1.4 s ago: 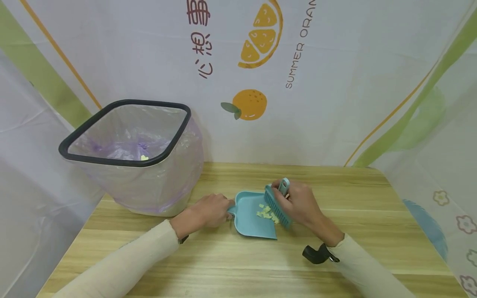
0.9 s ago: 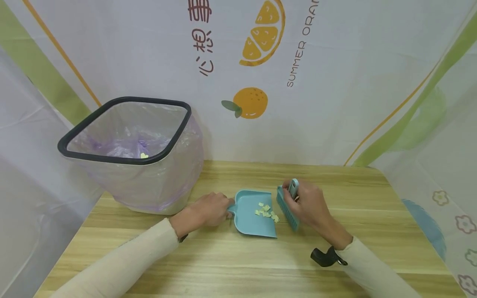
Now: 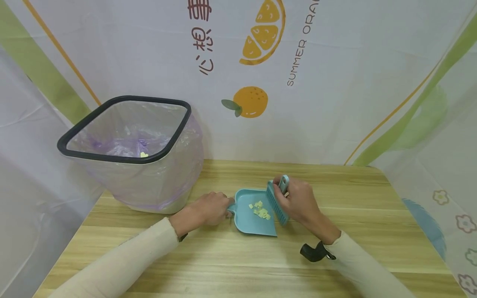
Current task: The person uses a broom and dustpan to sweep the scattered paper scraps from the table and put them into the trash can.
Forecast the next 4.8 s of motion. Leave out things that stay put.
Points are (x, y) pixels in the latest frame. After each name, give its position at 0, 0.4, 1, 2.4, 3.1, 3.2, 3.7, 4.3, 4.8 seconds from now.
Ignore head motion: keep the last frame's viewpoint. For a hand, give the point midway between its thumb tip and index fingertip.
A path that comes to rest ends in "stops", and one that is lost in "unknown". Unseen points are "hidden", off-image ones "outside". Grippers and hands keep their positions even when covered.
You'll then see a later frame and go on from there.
light blue dustpan: (253, 211) (253, 212) (253, 212) (253, 210) (252, 205) (252, 205) (255, 199) (250, 172) (236, 146)
light blue hand brush: (278, 200) (270, 202) (273, 200) (288, 204) stops
pile of yellow paper scraps: (261, 210) (259, 210) (254, 213) (253, 211) (254, 207) (253, 206) (257, 201) (253, 174) (238, 148)
left hand: (227, 211) (227, 211) (227, 211) (228, 207) (224, 204) (223, 204) (222, 198) (212, 175) (198, 151)
right hand: (270, 186) (262, 187) (267, 183) (284, 189) stops

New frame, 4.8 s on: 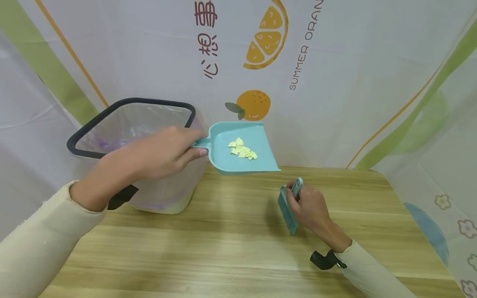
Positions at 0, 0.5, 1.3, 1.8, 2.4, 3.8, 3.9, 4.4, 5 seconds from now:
light blue dustpan: (239, 148) (210, 129) (146, 120) (127, 120) (127, 120) (131, 110) (132, 109) (137, 107) (132, 109)
pile of yellow paper scraps: (241, 150) (213, 130) (152, 121) (132, 123) (134, 127) (139, 136) (139, 135) (152, 142) hidden
left hand: (202, 152) (172, 137) (107, 123) (85, 125) (85, 124) (80, 111) (82, 109) (86, 102) (83, 109)

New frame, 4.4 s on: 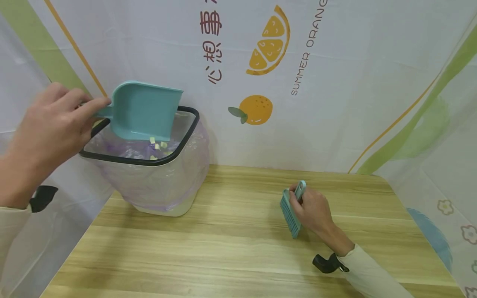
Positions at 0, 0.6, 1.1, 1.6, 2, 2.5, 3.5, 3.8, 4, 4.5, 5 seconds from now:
light blue dustpan: (144, 111) (139, 113) (134, 112) (143, 118) (164, 125) (204, 142) (250, 190) (252, 200) (253, 205) (254, 210) (254, 210)
left hand: (96, 106) (92, 113) (93, 122) (100, 131) (123, 138) (165, 152) (214, 189) (219, 197) (222, 202) (225, 207) (227, 207)

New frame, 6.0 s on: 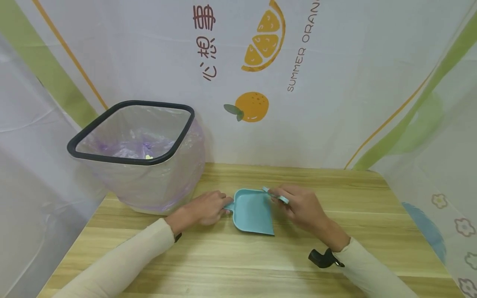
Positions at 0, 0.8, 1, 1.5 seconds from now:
light blue hand brush: (275, 197) (256, 211) stops
right hand: (267, 197) (249, 221) (248, 227) (250, 231)

